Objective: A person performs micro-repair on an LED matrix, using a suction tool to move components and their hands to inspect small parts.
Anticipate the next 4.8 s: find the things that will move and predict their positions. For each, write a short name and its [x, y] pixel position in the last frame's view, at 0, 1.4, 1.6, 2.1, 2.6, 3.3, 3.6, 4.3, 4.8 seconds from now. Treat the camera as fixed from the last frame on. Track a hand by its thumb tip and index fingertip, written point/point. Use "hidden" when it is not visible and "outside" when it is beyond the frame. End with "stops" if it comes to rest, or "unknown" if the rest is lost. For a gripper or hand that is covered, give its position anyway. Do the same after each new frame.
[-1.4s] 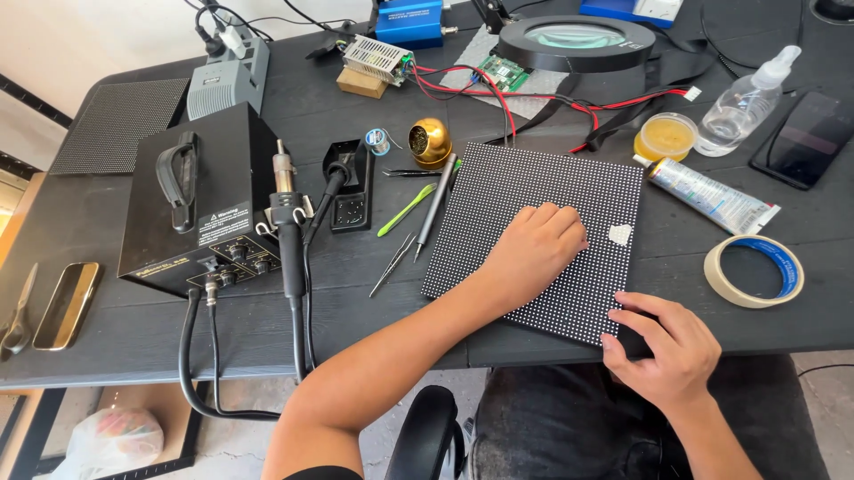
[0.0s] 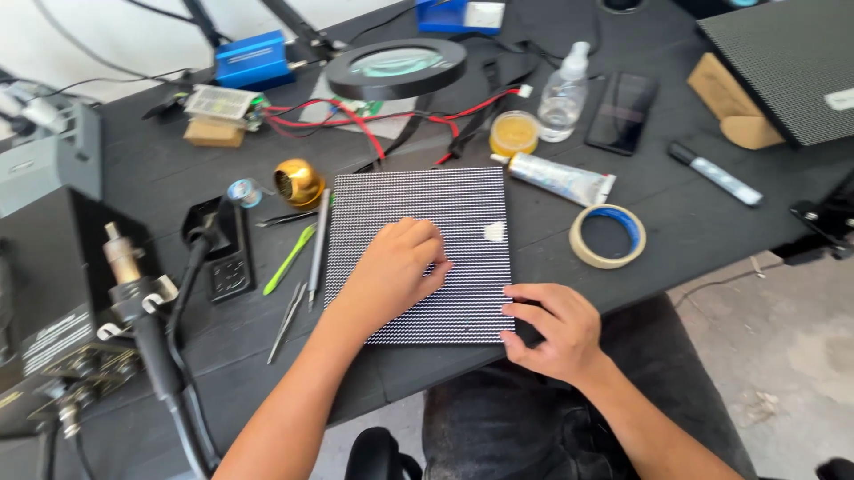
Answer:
left hand: [443, 266]/[434, 268] [442, 271]/[433, 273] [440, 271]/[432, 275] [442, 267]/[428, 275] [442, 270]/[432, 275] [439, 254]/[430, 261] [536, 268]/[532, 268] [450, 238]/[458, 229] [424, 260]/[425, 257]
right hand: [500, 331]/[502, 309] [506, 326]/[507, 308] [507, 326]/[507, 308] [503, 326]/[505, 308] [505, 326]/[507, 307] [538, 282]/[516, 266] [593, 224]/[529, 222] [603, 220]/[535, 209] [609, 220]/[534, 212]

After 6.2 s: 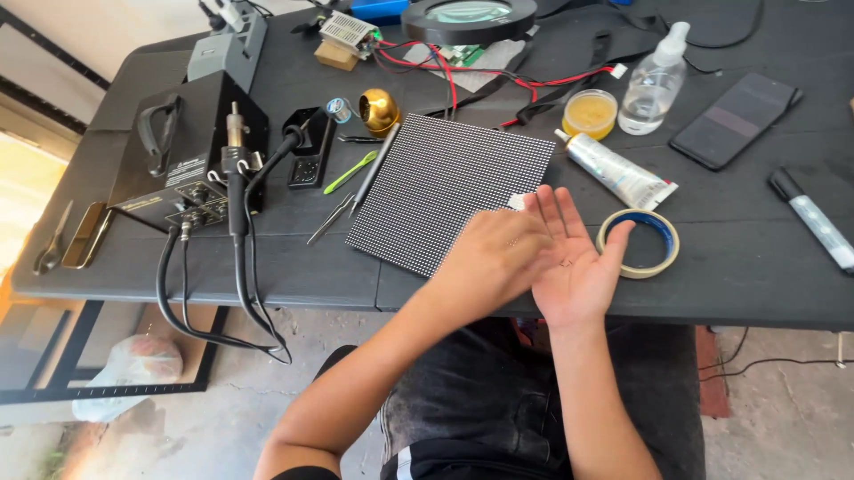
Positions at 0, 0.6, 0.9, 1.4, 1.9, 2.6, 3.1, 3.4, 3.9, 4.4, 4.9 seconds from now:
left hand: [554, 256]/[551, 248] [434, 218]/[434, 214] [433, 209]/[426, 215] [427, 230]/[420, 236] [429, 227]/[419, 233] [539, 249]/[531, 250] [446, 229]/[458, 220] [418, 245]/[420, 238] [420, 240]/[406, 251] [543, 261]/[535, 259] [438, 257]/[433, 259]
right hand: [633, 219]/[559, 189] [623, 218]/[556, 189] [623, 218]/[555, 188] [621, 216]/[553, 188] [624, 217]/[555, 188] [619, 221]/[549, 189] stops

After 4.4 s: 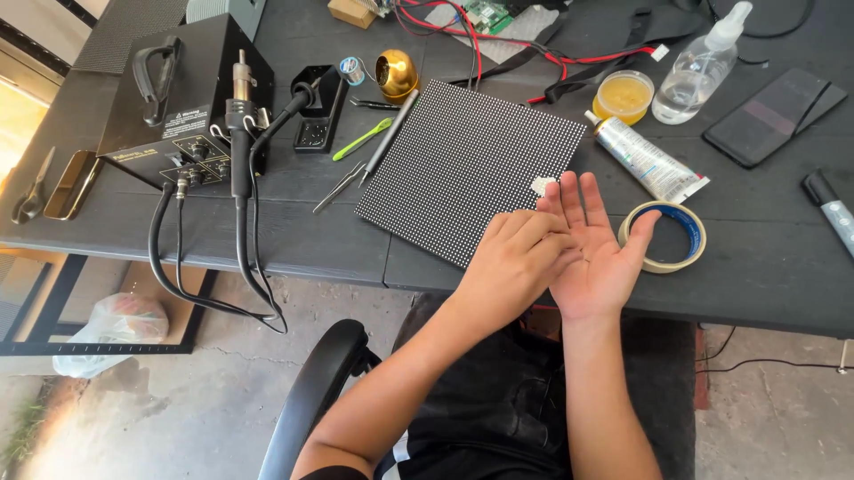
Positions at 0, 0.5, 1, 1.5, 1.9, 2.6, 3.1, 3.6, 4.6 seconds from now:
left hand: [577, 250]/[568, 247] [460, 237]/[455, 238] [520, 235]/[509, 239] [479, 209]/[486, 204] [467, 215]/[462, 216] [584, 245]/[584, 246] [477, 224]/[478, 222] [478, 222]/[471, 230] [486, 204]/[486, 199]

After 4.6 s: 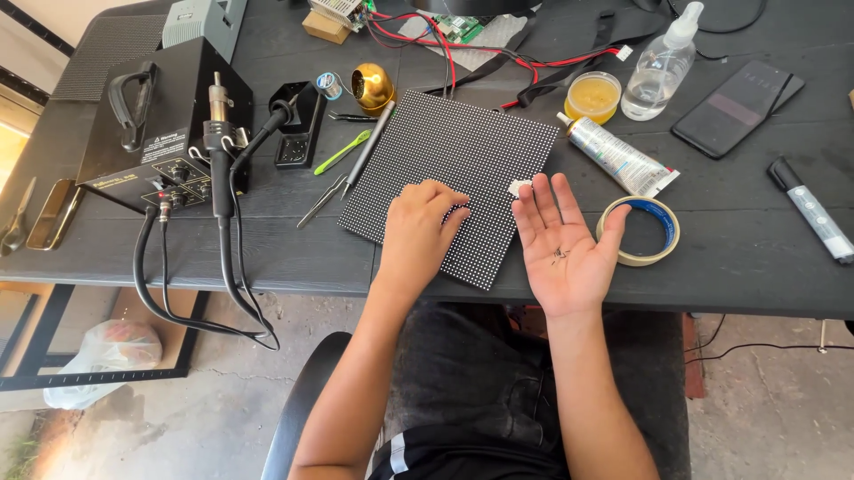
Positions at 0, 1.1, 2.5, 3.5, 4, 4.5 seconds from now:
left hand: [464, 208]/[464, 203] [558, 237]/[561, 231] [508, 225]/[506, 222] [545, 238]/[549, 228] [461, 257]/[460, 254] [472, 254]/[466, 259]

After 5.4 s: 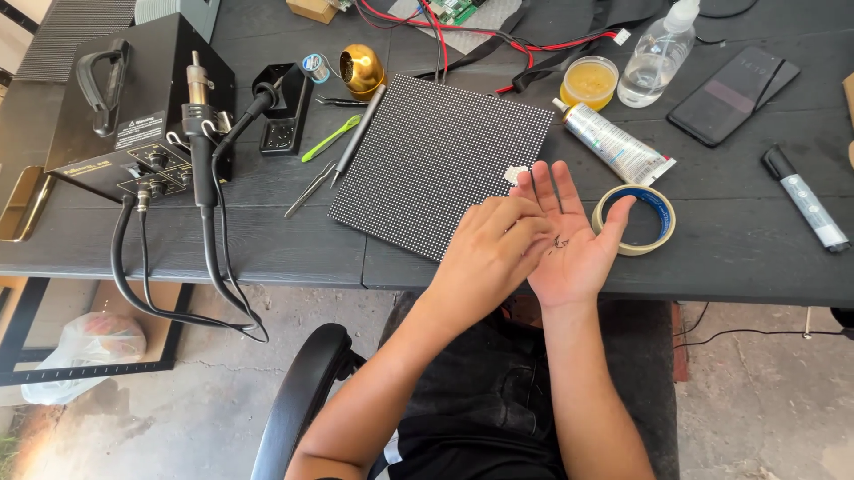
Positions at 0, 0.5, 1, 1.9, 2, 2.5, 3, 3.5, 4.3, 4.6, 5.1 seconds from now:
left hand: [544, 236]/[542, 233] [484, 244]/[489, 240] [492, 252]/[484, 256] [475, 242]/[475, 241] [471, 255]/[468, 255] [483, 274]/[480, 276] [502, 261]/[485, 268] [517, 226]/[520, 221] [448, 265]/[450, 266] [457, 256]/[456, 254] [454, 245]/[459, 243]

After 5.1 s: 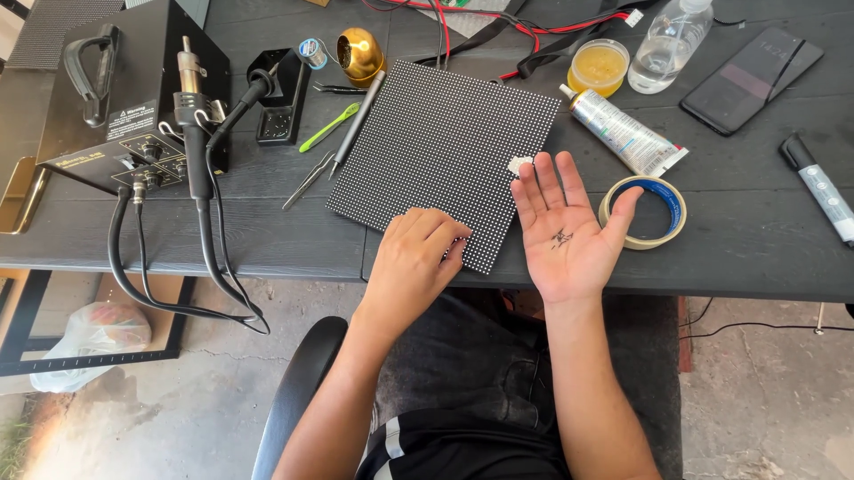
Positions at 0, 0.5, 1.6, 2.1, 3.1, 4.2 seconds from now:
left hand: [459, 240]/[463, 238] [449, 233]/[450, 231] [556, 236]/[550, 232] [423, 229]/[425, 228] [443, 252]/[434, 263] [398, 236]/[407, 227]

